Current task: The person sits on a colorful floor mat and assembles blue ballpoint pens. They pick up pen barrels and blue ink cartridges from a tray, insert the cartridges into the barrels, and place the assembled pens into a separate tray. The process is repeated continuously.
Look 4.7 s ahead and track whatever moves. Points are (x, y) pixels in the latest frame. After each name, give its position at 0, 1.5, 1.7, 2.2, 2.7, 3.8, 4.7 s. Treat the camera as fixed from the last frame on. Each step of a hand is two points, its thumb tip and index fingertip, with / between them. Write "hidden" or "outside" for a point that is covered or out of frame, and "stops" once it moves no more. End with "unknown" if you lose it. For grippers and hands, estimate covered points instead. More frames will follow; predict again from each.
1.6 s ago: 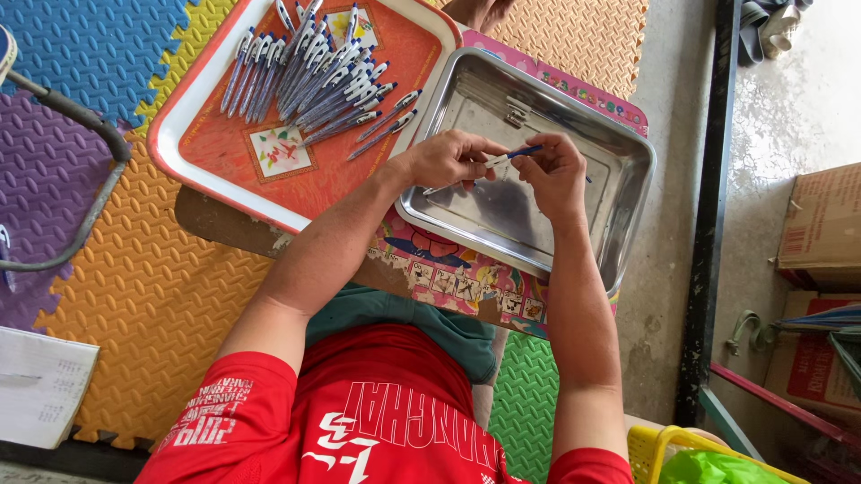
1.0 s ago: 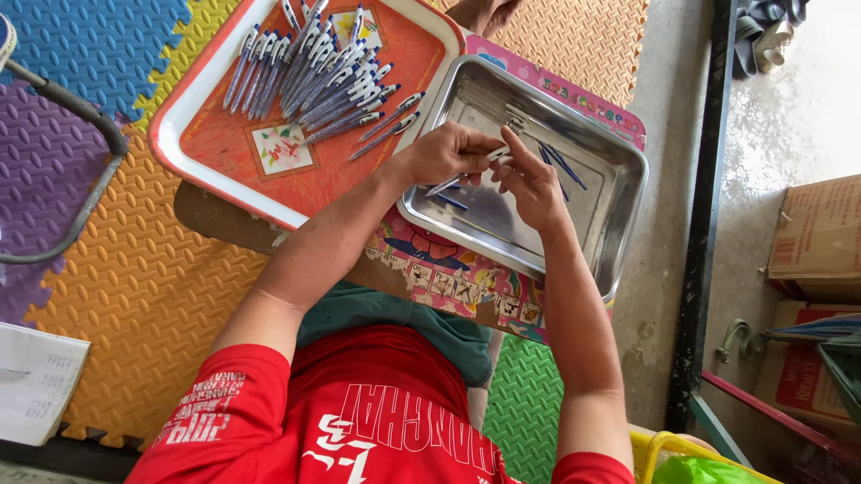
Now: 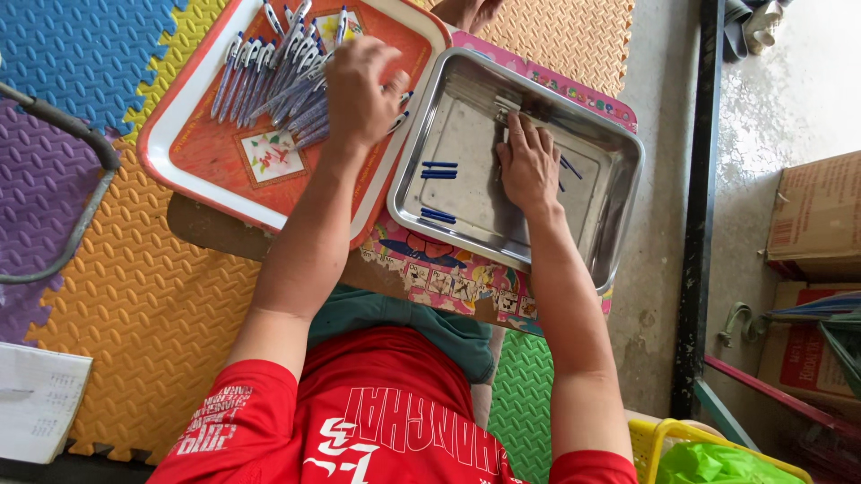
clear pen barrel with white clip: (482, 110) (474, 153) (476, 155) (476, 153) (470, 143) stops
thin blue ink cartridge: (542, 168) (542, 168) (542, 168) (542, 168) (542, 168) (635, 126) (595, 202)
left hand: (407, 71)/(395, 51) (484, 159)/(488, 144) (483, 161)/(491, 148) (486, 158)/(492, 146) (480, 145)/(486, 132) stops
right hand: (501, 143)/(513, 111) (537, 138)/(540, 130) (538, 137)/(546, 133) (528, 137)/(526, 132) (477, 173)/(483, 172) (634, 137)/(650, 127) (588, 202)/(590, 201)

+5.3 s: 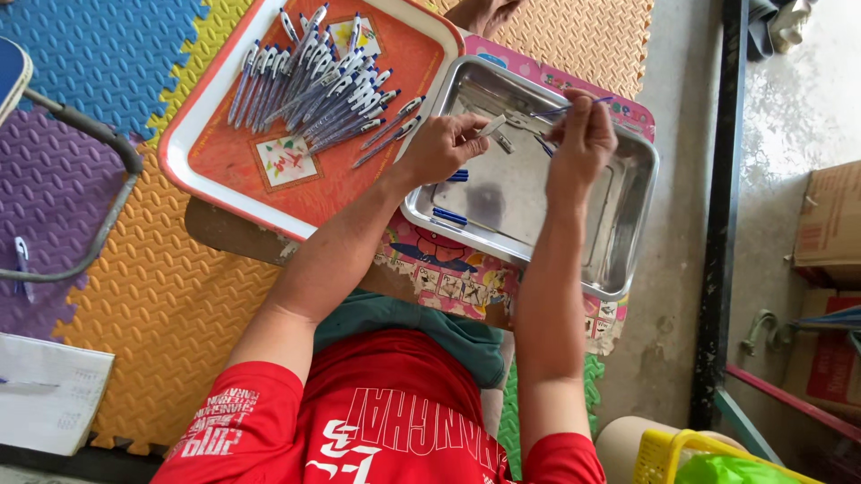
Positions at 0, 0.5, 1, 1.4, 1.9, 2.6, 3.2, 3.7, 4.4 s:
clear pen barrel with white clip: (476, 136) (479, 143) (472, 145) (468, 124) (463, 119) (472, 134) (473, 145) (479, 148) (469, 149)
thin blue ink cartridge: (579, 105) (557, 118) (509, 133) hidden hidden hidden hidden hidden hidden
short blue pen plunger: (449, 215) (449, 215) (449, 215) (443, 212) (497, 130) (510, 123) (516, 134) (516, 133) hidden
left hand: (487, 139)/(495, 127) (489, 146)/(499, 135) (492, 147)/(501, 134) (483, 123)/(492, 113) (480, 116)/(486, 104) (489, 130)/(496, 115) (488, 152)/(499, 137) stops
right hand: (586, 102)/(567, 96) (567, 114)/(554, 106) (531, 115)/(534, 108) (448, 218)/(448, 205) (503, 138)/(503, 130) (521, 132)/(525, 111) (537, 126)/(526, 124) (529, 125)/(531, 110) (504, 132)/(500, 116)

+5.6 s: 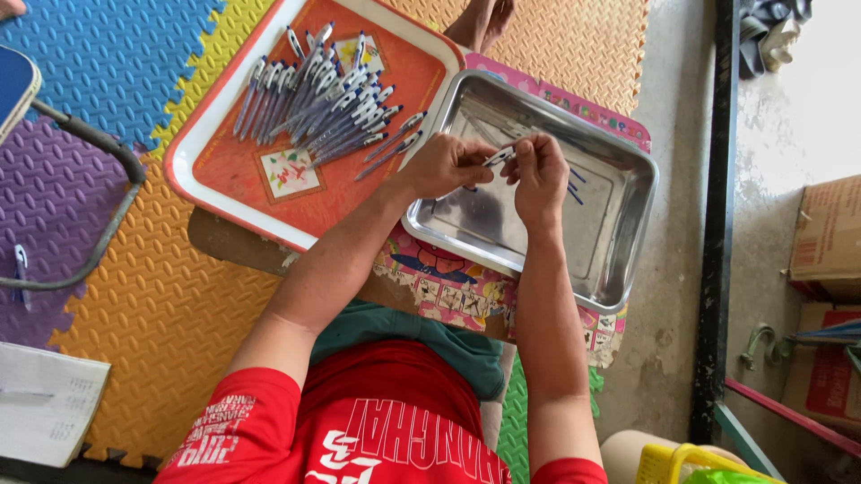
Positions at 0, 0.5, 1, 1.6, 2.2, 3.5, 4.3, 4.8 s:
clear pen barrel with white clip: (476, 169) (477, 170) (473, 163) (341, 72) hidden hidden hidden hidden
clear pen barrel with white clip: hidden hidden hidden (487, 133) (490, 145) (486, 173) (488, 165) (480, 141)
left hand: (494, 179)/(499, 160) (494, 178)/(500, 161) (496, 172)/(495, 157) (347, 59)/(346, 50) (498, 154)/(514, 137) (494, 171)/(502, 171) (495, 167)/(507, 162) (482, 143)/(492, 135)
right hand: (527, 139)/(516, 143) (542, 141)/(535, 136) (511, 146)/(510, 141) (516, 151)/(512, 146) (514, 165)/(516, 157) (539, 170)/(542, 165) (583, 191)/(586, 186) (582, 191)/(586, 166)

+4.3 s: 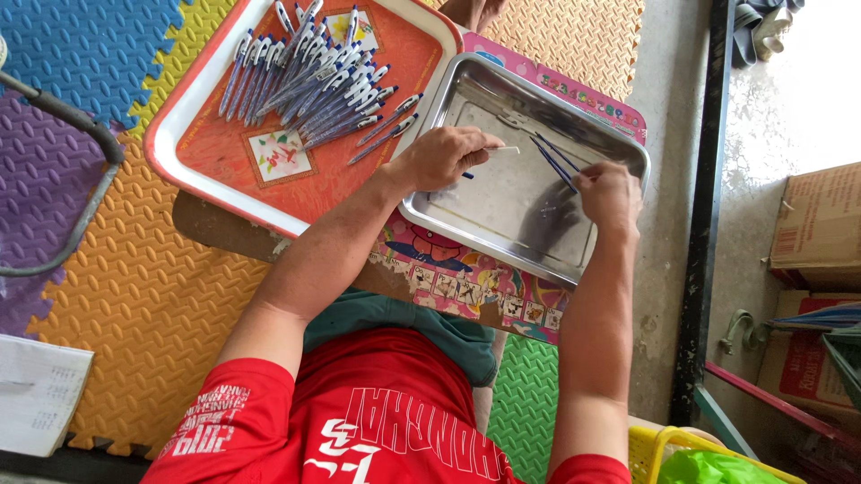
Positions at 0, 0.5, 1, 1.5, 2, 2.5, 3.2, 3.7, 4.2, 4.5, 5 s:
clear pen barrel with white clip: (484, 151) (477, 125) (479, 138) (476, 138) (475, 129) (478, 148) (466, 132) (478, 152) (477, 160) (489, 165) (487, 178)
thin blue ink cartridge: (562, 156) (567, 144) (469, 203) (469, 203) (480, 185) (538, 143) hidden hidden hidden hidden hidden
short blue pen plunger: (465, 175) (465, 175) (465, 175) (465, 175) (465, 175) (465, 175) (466, 166) (528, 157) (523, 167) (527, 163) (533, 165)
left hand: (492, 152)/(504, 147) (478, 128)/(489, 119) (485, 141)/(497, 141) (480, 135)/(494, 133) (479, 130)/(492, 127) (484, 146)/(498, 146) (474, 124)/(488, 117) (481, 152)/(494, 151) (478, 161)/(490, 162) (486, 172)/(500, 161) (499, 177)/(508, 181)
right hand: (578, 178)/(580, 173) (579, 178)/(583, 153) (581, 161)/(573, 159) (461, 219)/(458, 218) (473, 178)/(472, 172) (558, 143)/(558, 138) (475, 173)/(474, 168) (546, 167)/(534, 159) (543, 165)/(531, 159) (541, 153)/(544, 160) (549, 151)/(541, 153)

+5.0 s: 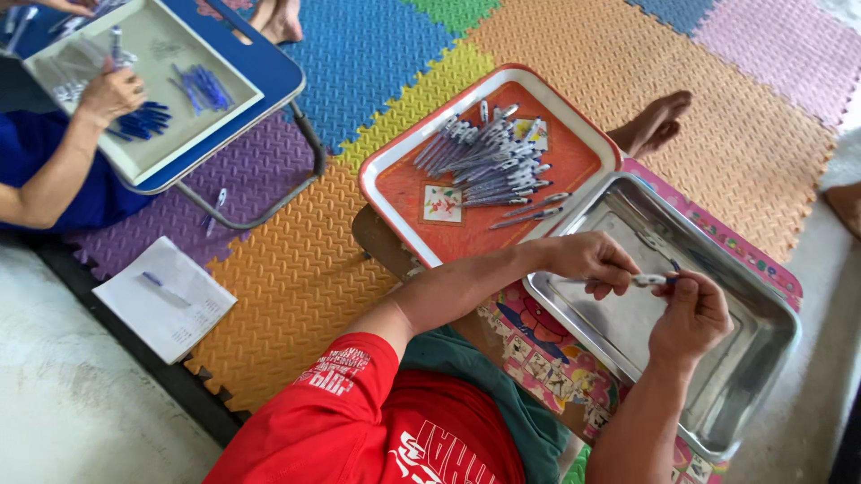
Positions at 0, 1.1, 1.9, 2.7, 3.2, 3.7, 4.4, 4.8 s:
clear pen barrel with white clip: (616, 280) (612, 276) (610, 275) (606, 279) (492, 126) hidden hidden hidden
clear pen barrel with white clip: hidden (650, 219) (650, 219) (650, 219) (650, 219) (650, 219) (636, 256) (648, 253)
left hand: (630, 281)/(637, 289) (621, 280)/(634, 284) (621, 279)/(638, 278) (626, 280)/(634, 287) (510, 145)/(501, 125) (602, 200)/(600, 193) (637, 279)/(659, 260) (632, 262)/(640, 253)
right hand: (689, 276)/(680, 275) (680, 280)/(672, 278) (673, 275)/(661, 280) (665, 274)/(655, 278) (671, 275)/(665, 274) (654, 241)/(654, 241) (656, 276)/(664, 266) (670, 325)/(680, 331)

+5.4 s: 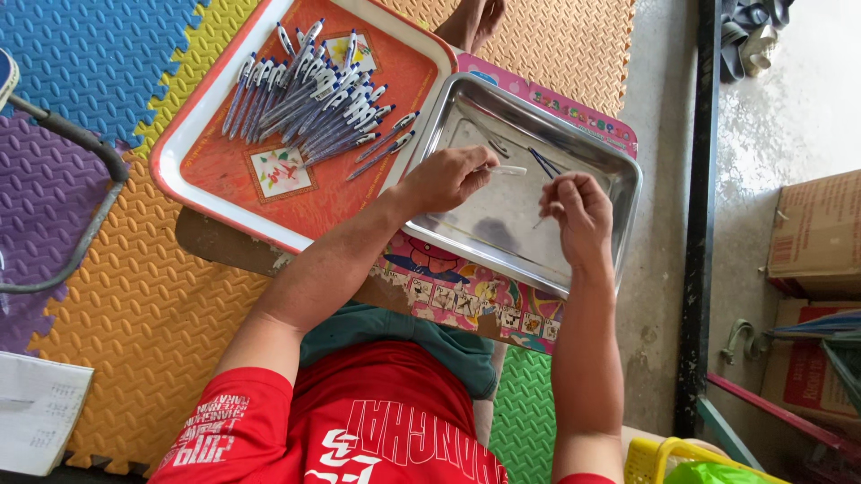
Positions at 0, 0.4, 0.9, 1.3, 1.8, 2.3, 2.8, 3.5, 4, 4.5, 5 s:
clear pen barrel with white clip: (492, 168) (493, 171) (492, 166) (472, 142) (473, 148) (480, 156) (482, 161) (482, 150) (469, 129) (481, 150) (483, 157)
thin blue ink cartridge: (546, 163) (546, 163) (546, 163) (540, 163) (569, 146) (568, 162) (563, 163) (516, 146) hidden hidden hidden
short blue pen plunger: hidden hidden hidden hidden hidden hidden hidden hidden (461, 172) (529, 155) (529, 163)
left hand: (489, 176)/(496, 167) (492, 176)/(497, 171) (489, 170)/(495, 163) (472, 154)/(476, 139) (476, 154)/(477, 146) (481, 164)/(484, 154) (482, 164)/(487, 160) (489, 157)/(492, 146) (471, 135)/(476, 128) (479, 156)/(485, 149) (482, 160)/(488, 155)
right hand: (565, 183)/(557, 179) (549, 177)/(542, 173) (570, 158)/(565, 160) (550, 176)/(551, 178) (562, 155)/(573, 130) (585, 161)/(584, 150) (582, 163)/(580, 152) (518, 158)/(520, 131) (471, 175)/(470, 170) (548, 169)/(537, 161) (546, 164)/(545, 161)

